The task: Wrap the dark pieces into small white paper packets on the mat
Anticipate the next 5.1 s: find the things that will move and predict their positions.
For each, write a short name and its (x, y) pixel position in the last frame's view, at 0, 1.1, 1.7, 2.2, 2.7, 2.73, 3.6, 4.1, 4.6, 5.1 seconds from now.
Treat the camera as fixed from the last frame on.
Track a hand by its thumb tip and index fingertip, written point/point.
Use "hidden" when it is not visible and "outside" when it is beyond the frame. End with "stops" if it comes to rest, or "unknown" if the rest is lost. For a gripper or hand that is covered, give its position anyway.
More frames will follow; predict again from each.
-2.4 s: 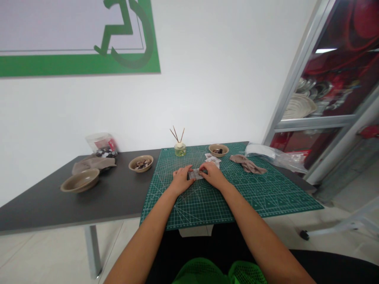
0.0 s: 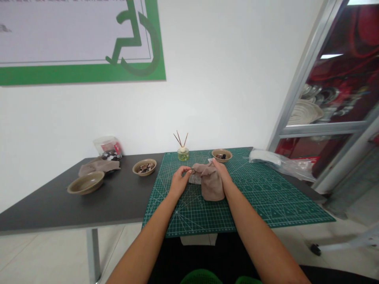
brown cloth: (210, 182) (198, 191) (199, 194) (205, 199) (205, 196) (203, 195) (200, 195) (199, 193) (199, 194) (194, 192)
left hand: (190, 171)/(191, 171) (190, 172)/(191, 172) (192, 171)/(193, 174) (196, 175)/(194, 178) (195, 174)/(198, 169) (195, 174)/(197, 169) (190, 173)/(191, 172) stops
right hand: (210, 157)/(208, 166) (192, 174)/(189, 167) (196, 168)/(194, 167) (197, 165)/(199, 176) (199, 166)/(194, 168) (199, 166)/(194, 168) (193, 171)/(194, 175) (195, 168)/(193, 170) stops

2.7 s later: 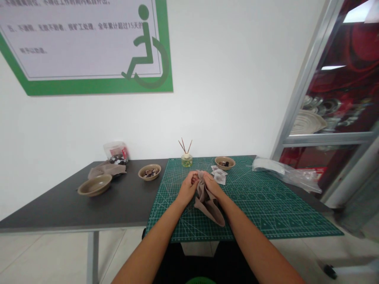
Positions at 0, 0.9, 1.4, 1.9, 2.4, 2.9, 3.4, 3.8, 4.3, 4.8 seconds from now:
brown cloth: (207, 201) (203, 201) (203, 199) (203, 200) (198, 198) (200, 200) (208, 192) (205, 195) (204, 198) (205, 199)
left hand: (199, 180)/(201, 175) (194, 179)/(195, 178) (194, 178)/(195, 178) (194, 178)/(195, 179) (192, 177)/(193, 179) (195, 181)/(195, 182) (195, 182)/(197, 182) (194, 178)/(197, 175) (199, 181)/(201, 177) (200, 181)/(202, 178)

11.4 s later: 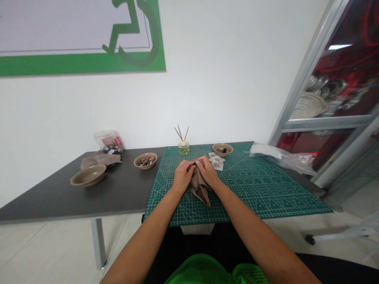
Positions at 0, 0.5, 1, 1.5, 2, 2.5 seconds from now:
brown cloth: (200, 185) (200, 186) (209, 174) (249, 173) (252, 170) (252, 170)
left hand: (193, 166)/(196, 164) (193, 166)/(195, 164) (189, 164)/(190, 162) (189, 164)/(190, 163) (187, 164)/(187, 163) (187, 164)/(186, 162)
right hand: (197, 161)/(197, 163) (198, 161)/(196, 162) (217, 150)/(215, 156) (238, 151)/(241, 146) (192, 147)/(193, 143) (176, 135)/(179, 137)

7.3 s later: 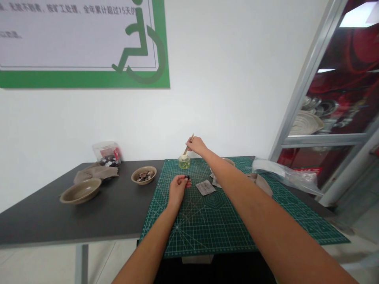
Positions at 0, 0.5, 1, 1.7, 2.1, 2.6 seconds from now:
bunch of diffuser reeds: (189, 144) (205, 148) (216, 174) (215, 178) stops
right hand: (187, 145)/(187, 146) (203, 146)/(201, 147) (219, 171)/(217, 171) (216, 173)/(215, 176) stops

